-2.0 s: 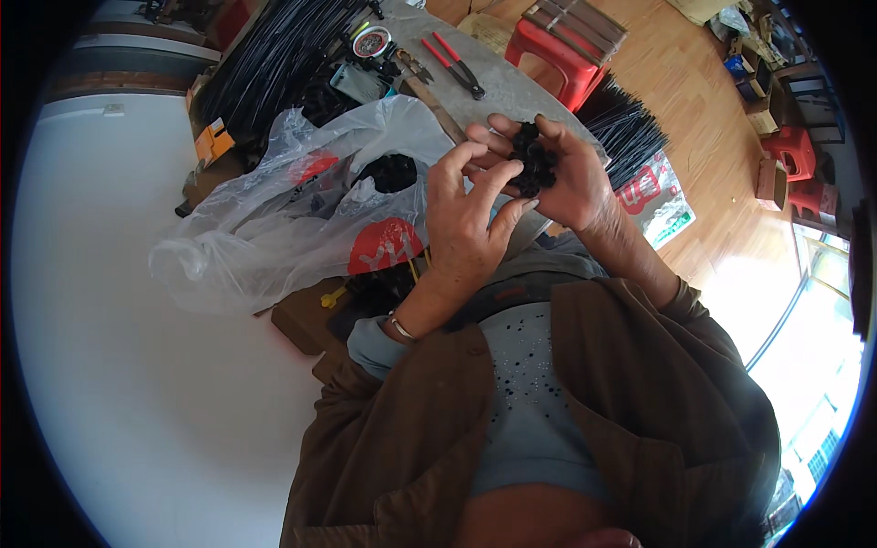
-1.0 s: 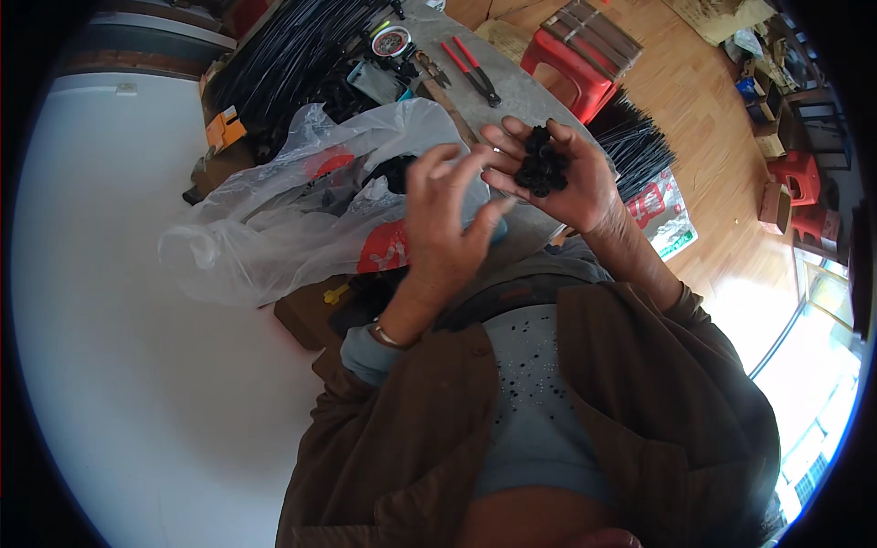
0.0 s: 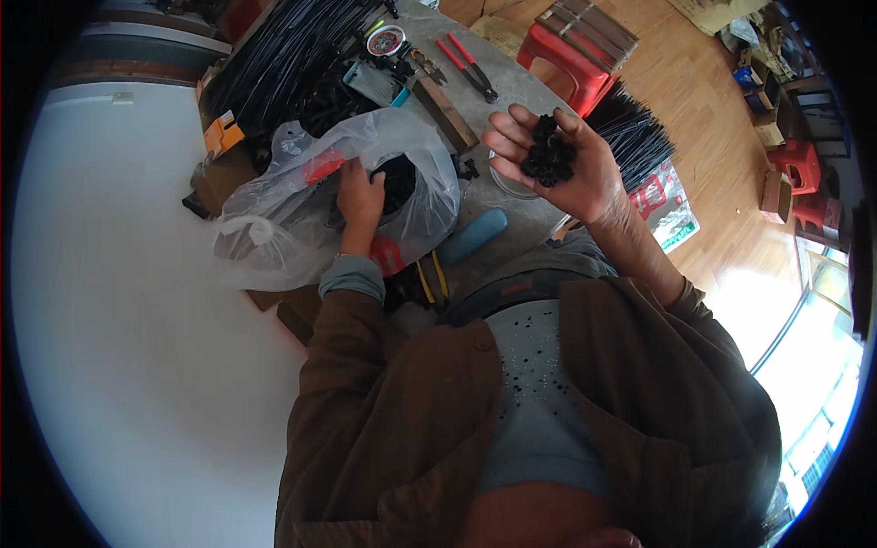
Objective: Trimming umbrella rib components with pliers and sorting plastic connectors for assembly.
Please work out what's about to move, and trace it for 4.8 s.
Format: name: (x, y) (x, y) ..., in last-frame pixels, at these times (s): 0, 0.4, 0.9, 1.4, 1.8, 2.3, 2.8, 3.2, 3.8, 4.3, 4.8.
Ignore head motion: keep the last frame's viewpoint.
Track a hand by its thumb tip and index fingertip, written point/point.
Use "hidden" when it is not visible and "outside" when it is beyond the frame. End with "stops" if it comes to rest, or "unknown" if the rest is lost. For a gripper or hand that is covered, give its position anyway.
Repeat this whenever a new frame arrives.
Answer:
handful of black plastic connectors: (550, 153) (554, 156) (547, 165) (509, 200) (526, 171) (523, 155) (522, 158) hidden hidden hidden hidden
handful of black plastic connectors: hidden hidden hidden hidden hidden hidden hidden (380, 186) (412, 174) (430, 167) (445, 161)
left hand: (382, 173)/(364, 159) (388, 174)/(375, 164) (412, 169)/(398, 160) (450, 210)/(448, 192) (378, 186)/(372, 184) (428, 199)/(421, 166) (393, 163)/(388, 161) (360, 176)/(376, 164) (387, 159)/(403, 145) (402, 150)/(422, 138) (412, 145)/(430, 133)
right hand: (561, 112)/(515, 109) (566, 115)/(517, 112) (554, 125)/(512, 122) (505, 164)/(472, 175) (523, 140)/(500, 148) (526, 161)/(521, 140) (513, 162)/(505, 153) (472, 177)/(458, 176) (438, 200)/(442, 160) (445, 194)/(453, 143) (452, 176)/(463, 144)

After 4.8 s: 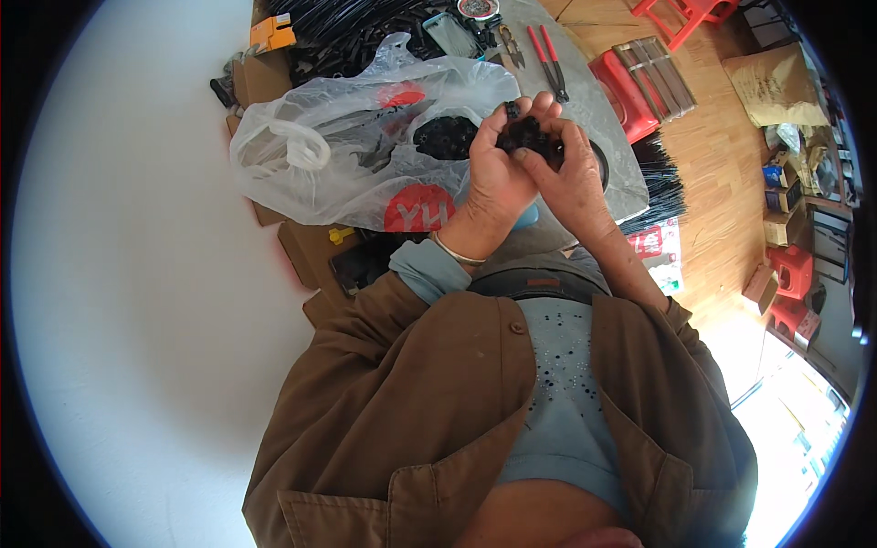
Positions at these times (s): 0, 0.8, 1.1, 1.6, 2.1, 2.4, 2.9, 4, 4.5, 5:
translucent plastic bag with red logo: (367, 145) (367, 145) (367, 145) (367, 145) (367, 145) (367, 145) (367, 145) (406, 140) (383, 147) (383, 147)
handful of black plastic connectors: (526, 137) (537, 138) (530, 136) (528, 149) (563, 181) (572, 179) (570, 164) stops
left hand: (500, 108)/(524, 105) (515, 113)/(537, 109) (513, 113)/(533, 108) (516, 123)/(536, 125) (567, 168)/(573, 162) (575, 165)/(579, 163) (554, 148)/(556, 144) (466, 167)/(461, 147) (406, 107)/(432, 107) (409, 118)/(432, 94)
right hand: (525, 153)/(545, 129) (537, 154)/(548, 137) (563, 144)/(560, 142) (604, 149)/(582, 149) (611, 166)/(593, 163) (607, 169)/(594, 170) (595, 170)/(591, 163) (588, 175)/(577, 171) (582, 178)/(572, 176) (579, 175)/(568, 174)

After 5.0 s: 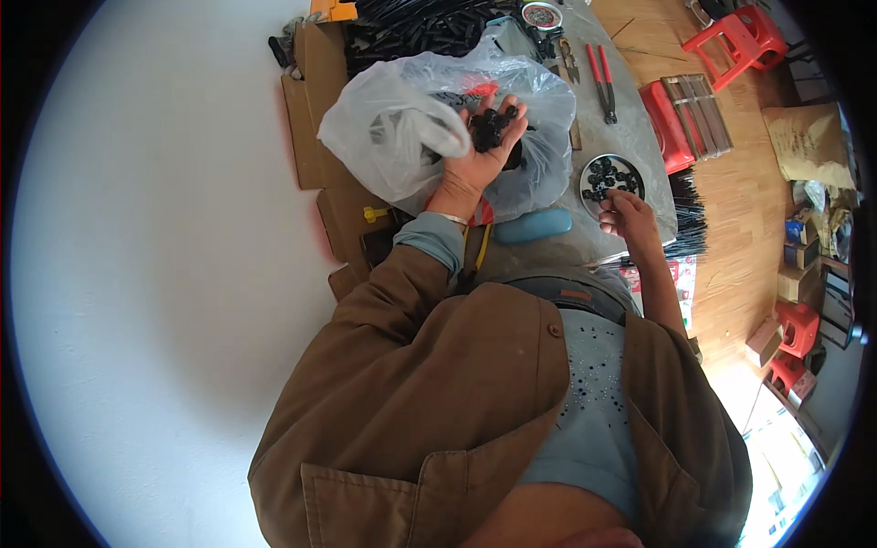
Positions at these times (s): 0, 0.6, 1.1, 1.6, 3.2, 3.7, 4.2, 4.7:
handful of black plastic connectors: (489, 127) (536, 147) (557, 155) (560, 158) (590, 197) (618, 191) (614, 181) (614, 181)
left hand: (465, 110)/(491, 92) (505, 119)/(542, 107) (532, 113)/(577, 108) (539, 115)/(586, 113) (584, 163)/(613, 174) (623, 175)/(627, 172) (499, 177)/(507, 141) (499, 162)/(497, 149)
right hand: (617, 196)/(607, 194) (594, 184)/(581, 167) (570, 196)/(565, 163) (568, 200)/(567, 158) (593, 227)/(595, 201) (617, 213)/(624, 197) (598, 206)/(589, 195) (599, 211)/(589, 202)

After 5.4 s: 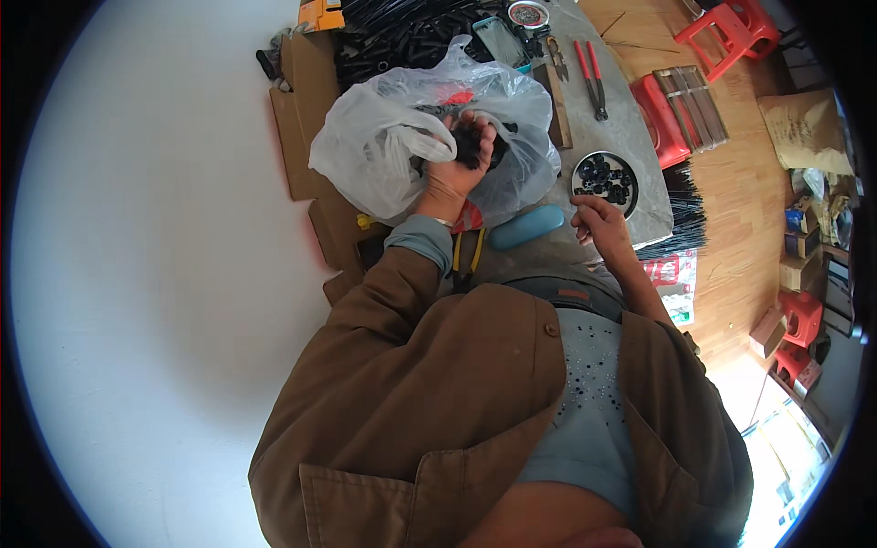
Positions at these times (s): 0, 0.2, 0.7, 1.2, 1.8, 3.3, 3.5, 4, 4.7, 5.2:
handful of black plastic connectors: (469, 142) (472, 139) (526, 146) (563, 157) (564, 158) hidden (569, 165) (516, 165) (473, 172) (484, 161)
left hand: (447, 120)/(467, 113) (449, 117)/(471, 99) (502, 120)/(537, 100) (540, 122)/(583, 110) (545, 120)/(589, 116) unknown
right hand: (582, 209)/(572, 202) (582, 209)/(571, 202) (589, 189)/(575, 167) (584, 194)/(578, 162) (578, 195)/(572, 166) (579, 197)/(571, 172) (579, 199)/(570, 173) (532, 191)/(520, 170) (489, 183)/(476, 165) (503, 182)/(491, 163)

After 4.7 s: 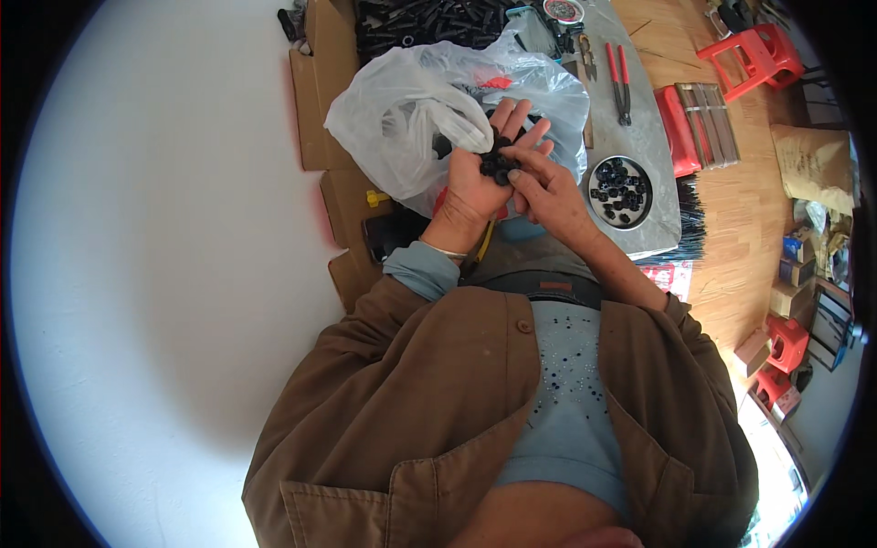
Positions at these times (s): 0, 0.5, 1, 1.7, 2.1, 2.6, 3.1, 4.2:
handful of black plastic connectors: (496, 160) (509, 150) (531, 156) (497, 149) (478, 146) (474, 141) (482, 148) (584, 172)
left hand: (473, 119)/(510, 99) (491, 114)/(531, 99) (515, 117)/(558, 107) (450, 106)/(484, 81) (456, 100)/(491, 81) (456, 101)/(486, 80) (460, 100)/(493, 81) (572, 133)/(613, 127)
right hand: (514, 174)/(501, 153) (528, 174)/(517, 153) (554, 184)/(547, 154) (519, 141)/(519, 139) (513, 162)/(516, 156) (505, 178)/(514, 175) (529, 141)/(525, 145) (597, 198)/(606, 178)

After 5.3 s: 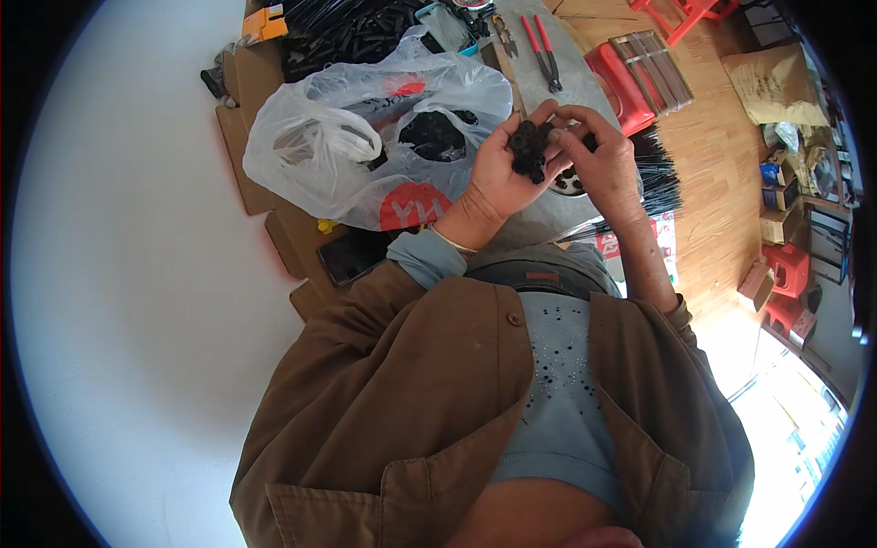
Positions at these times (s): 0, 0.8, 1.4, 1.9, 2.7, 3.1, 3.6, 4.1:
translucent plastic bag with red logo: (375, 140) (375, 140) (375, 140) (375, 140) (396, 140) (398, 136) (396, 135) (382, 138)
handful of black plastic connectors: (530, 149) (530, 151) (566, 158) stops
left hand: (515, 115)/(551, 101) (518, 114)/(556, 109) (544, 117)/(563, 125) (447, 166)/(434, 125) (446, 167)/(433, 138) (442, 163)/(432, 146) (443, 160)/(435, 149) (408, 105)/(424, 112)
right hand: (557, 137)/(560, 116) (602, 119)/(587, 120) (608, 140)/(590, 137) (636, 147)/(616, 144) (627, 153)/(612, 149) (626, 155)/(610, 151) (623, 160)/(609, 155) (604, 154)/(591, 151)

